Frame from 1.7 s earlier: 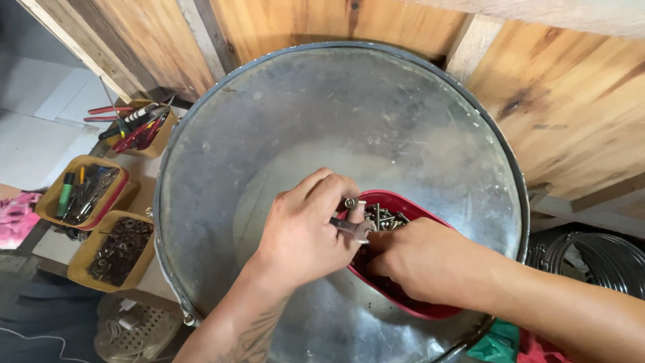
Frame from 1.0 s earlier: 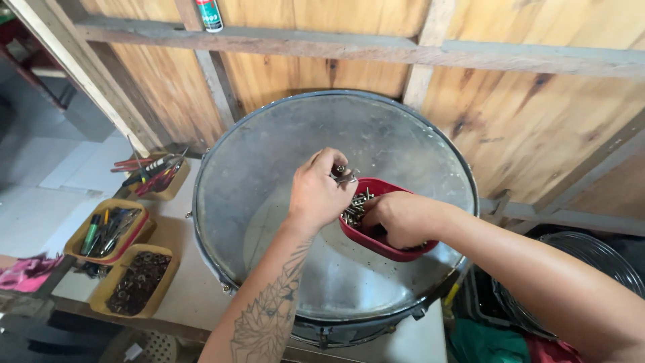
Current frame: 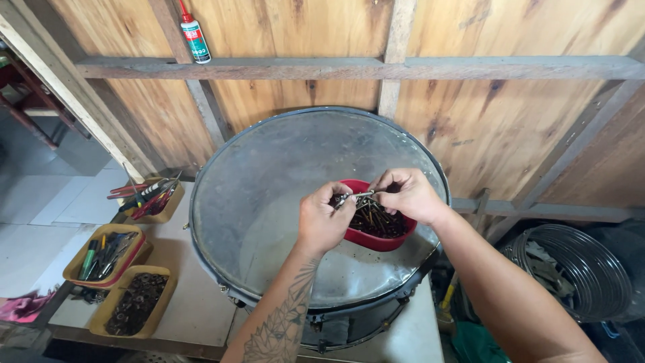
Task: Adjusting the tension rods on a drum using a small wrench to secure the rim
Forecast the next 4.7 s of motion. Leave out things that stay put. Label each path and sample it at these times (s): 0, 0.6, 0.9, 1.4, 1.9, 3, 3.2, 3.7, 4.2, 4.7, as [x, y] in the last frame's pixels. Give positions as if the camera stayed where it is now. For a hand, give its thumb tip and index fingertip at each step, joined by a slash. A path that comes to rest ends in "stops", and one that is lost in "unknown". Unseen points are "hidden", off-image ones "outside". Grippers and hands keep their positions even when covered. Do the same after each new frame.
small steel wrench: [339, 202] [334, 200] [332, 198] [328, 199] [328, 199] [342, 201] [322, 228] outside [207, 335] [232, 337]
red tub of bolts: [375, 218] [375, 218] [375, 218] [375, 218] [375, 218] [375, 218] [365, 215] [364, 224] [383, 187] [383, 187]
large dark drum: [319, 215] [319, 215] [319, 215] [319, 215] [319, 215] [319, 215] [319, 215] [319, 215] [319, 215] [326, 228]
left hand: [350, 199]/[350, 195] [348, 199]/[348, 196] [350, 200]/[349, 196] [349, 198]/[346, 193] [349, 198]/[346, 195] [352, 205]/[344, 188] [335, 233]/[327, 219] outside [226, 333]/[219, 320] [243, 337]/[242, 330]
right hand: [376, 197]/[383, 197] [369, 202]/[372, 192] [370, 196]/[370, 194] [367, 196]/[371, 203] [370, 197]/[367, 186] [363, 242]/[367, 227] [363, 248]/[372, 241] [378, 212]/[397, 230] [391, 299]/[413, 272] [379, 351]/[400, 310]

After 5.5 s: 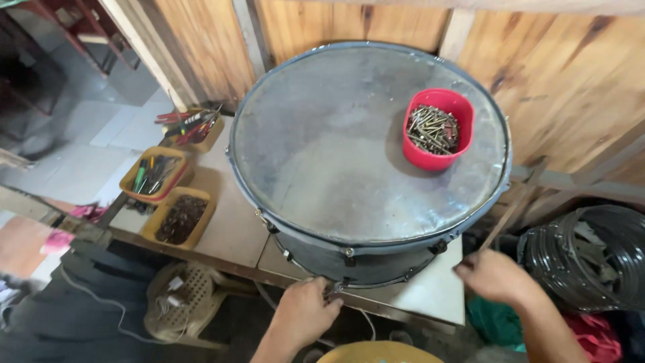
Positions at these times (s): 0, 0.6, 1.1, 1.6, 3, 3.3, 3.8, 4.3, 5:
small steel wrench: [332, 289] [324, 268] [326, 258] [332, 294] [323, 259] [320, 248] [322, 271] [362, 297] [333, 282]
left hand: [339, 300]/[330, 291] [335, 266]/[335, 262] [338, 257]/[328, 263] [340, 283]/[338, 293] [330, 256]/[325, 259] [329, 249]/[311, 247] [324, 269]/[319, 272] [368, 295]/[368, 311] [331, 287]/[333, 287]
right hand: [453, 269]/[458, 277] [378, 259]/[354, 269] [394, 233]/[355, 267] [390, 236]/[353, 268] [394, 235]/[355, 263] stops

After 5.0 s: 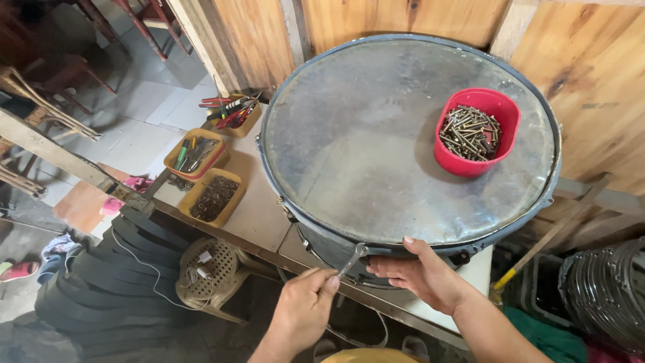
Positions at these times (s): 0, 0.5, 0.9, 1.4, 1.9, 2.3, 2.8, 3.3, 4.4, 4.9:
small steel wrench: [341, 274] [325, 258] [391, 271] [347, 278] [332, 260] [387, 280] [349, 270] [341, 285] [345, 271] [377, 281]
left hand: [337, 279]/[340, 279] [324, 258]/[325, 257] [399, 273]/[407, 281] [344, 281]/[349, 275] [329, 260]/[331, 260] [391, 274]/[394, 282] [346, 270]/[349, 271] [353, 271]/[353, 283] [352, 264]/[352, 271] [383, 285]/[385, 286]
right hand: [408, 239]/[367, 257] [407, 237]/[367, 260] [403, 240]/[385, 270] [408, 240]/[370, 262] stops

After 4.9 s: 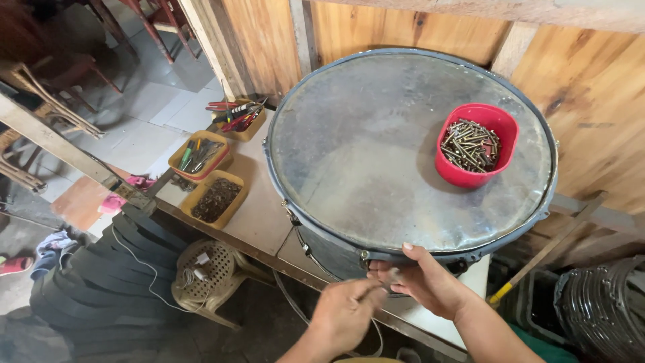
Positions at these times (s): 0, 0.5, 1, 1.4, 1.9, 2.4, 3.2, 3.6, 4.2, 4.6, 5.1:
small steel wrench: [377, 286] [342, 257] [347, 273] [406, 322] [346, 258] [399, 287] [346, 256] [394, 275] [347, 258] [379, 293] [348, 271]
left hand: [382, 291]/[385, 292] [345, 256]/[344, 261] [353, 265]/[351, 279] [412, 305]/[410, 319] [345, 258]/[345, 264] [400, 276]/[406, 291] [349, 250]/[335, 272] [399, 274]/[399, 290] [348, 258]/[344, 266] [378, 268]/[379, 286] [365, 265]/[356, 259]

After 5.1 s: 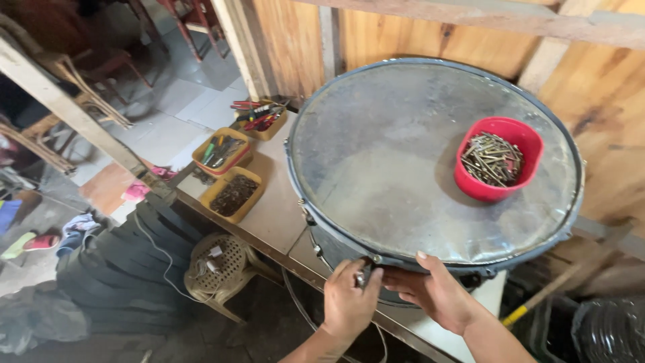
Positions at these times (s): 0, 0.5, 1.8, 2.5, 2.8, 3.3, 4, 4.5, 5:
small steel wrench: [361, 276] [367, 274] [361, 260] [365, 272] [359, 263] [360, 256] [372, 273] [374, 275] [365, 275]
left hand: [378, 271]/[369, 265] [379, 272]/[368, 279] [363, 267]/[349, 274] [374, 277]/[375, 268] [367, 262]/[359, 262] [370, 261]/[358, 267] [388, 271]/[384, 261] [385, 264]/[373, 271] [367, 260]/[362, 271]

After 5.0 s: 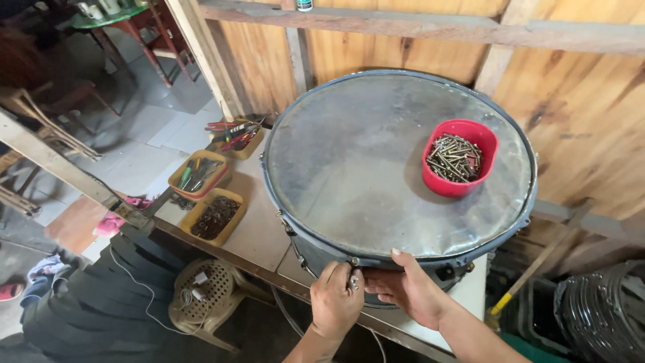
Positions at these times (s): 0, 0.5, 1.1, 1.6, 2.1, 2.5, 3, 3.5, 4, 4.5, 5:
small steel wrench: [354, 282] [353, 279] [352, 278] [333, 288] [343, 257] [342, 253] [346, 277] [367, 292] [342, 262] [340, 253] [339, 267]
left hand: [353, 267]/[350, 279] [356, 268]/[351, 274] [357, 269]/[352, 276] [335, 295]/[334, 289] [337, 268]/[342, 254] [331, 258]/[340, 259] [352, 281]/[342, 284] [377, 294]/[380, 294] [344, 267]/[340, 258] [347, 257]/[339, 264] [345, 266]/[343, 268]

